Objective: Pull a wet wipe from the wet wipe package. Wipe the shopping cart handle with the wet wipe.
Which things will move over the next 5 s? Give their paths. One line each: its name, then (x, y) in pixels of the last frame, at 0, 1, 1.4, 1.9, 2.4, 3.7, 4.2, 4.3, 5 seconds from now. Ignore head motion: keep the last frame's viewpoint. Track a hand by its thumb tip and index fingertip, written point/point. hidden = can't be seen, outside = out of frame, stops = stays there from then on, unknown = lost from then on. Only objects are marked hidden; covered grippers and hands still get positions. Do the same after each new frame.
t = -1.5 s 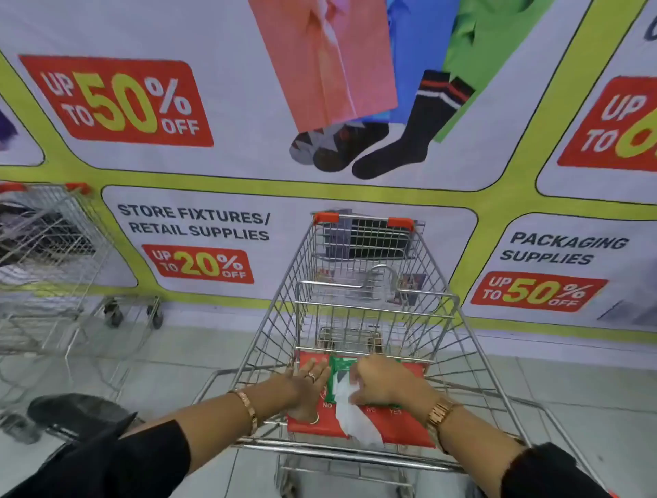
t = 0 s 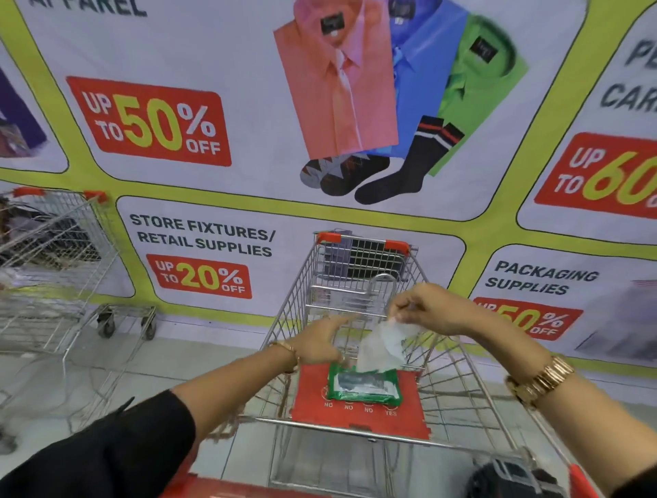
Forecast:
white wet wipe: (383, 346) (407, 428) outside outside outside outside outside outside outside
left hand: (346, 362)/(360, 312) (313, 383)/(314, 387) (313, 483)/outside (313, 458)/(316, 464) (235, 407)/(222, 365) (236, 398)/(213, 367) stops
right hand: (392, 317)/(387, 326) (485, 424)/(495, 431) outside (489, 489)/(480, 489) (366, 478)/(379, 479) (281, 483)/(298, 436) (273, 481)/(292, 431) (234, 480)/(251, 428) (355, 494)/(369, 445)

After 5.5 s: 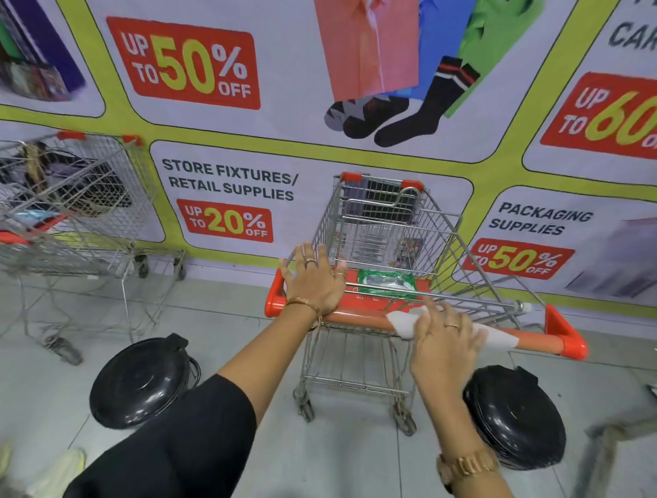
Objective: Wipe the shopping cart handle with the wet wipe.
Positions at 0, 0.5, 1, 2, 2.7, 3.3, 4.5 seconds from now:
white wet wipe: (452, 331) (466, 334) (456, 332) (489, 340) (536, 351) (503, 344) (450, 340)
left hand: (339, 263)/(319, 241) (340, 264)/(325, 241) (341, 265)/(326, 245) (349, 269)/(332, 248) (360, 274)/(345, 250) (360, 275)/(343, 252) (354, 275)/(335, 251)
right hand: (424, 313)/(429, 297) (439, 316)/(445, 295) (429, 314)/(436, 288) (470, 323)/(480, 299) (516, 324)/(521, 311) (471, 321)/(483, 298) (420, 318)/(425, 292)

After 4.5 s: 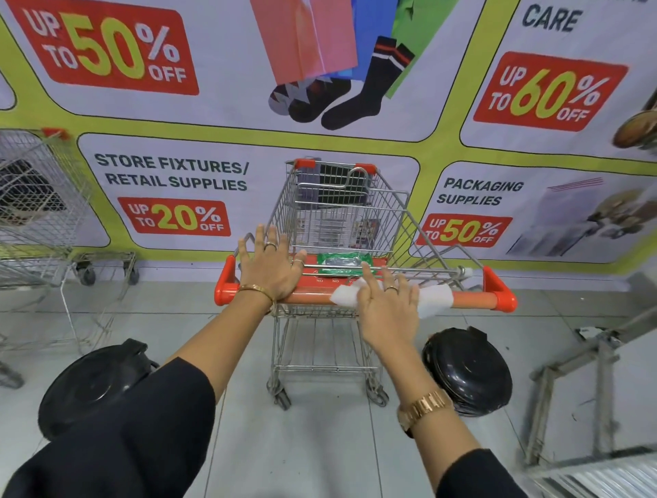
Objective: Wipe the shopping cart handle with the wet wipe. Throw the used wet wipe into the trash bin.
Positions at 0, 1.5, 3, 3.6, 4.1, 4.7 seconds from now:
white wet wipe: (393, 299) (442, 303) (398, 173) outside outside (610, 296)
left hand: (302, 250)/(283, 229) (307, 249)/(287, 226) (388, 220)/(382, 231) (617, 259)/(630, 263) outside (569, 289)/(568, 286)
right hand: (365, 282)/(369, 259) (397, 279)/(403, 262) (442, 92)/(451, 100) outside outside outside

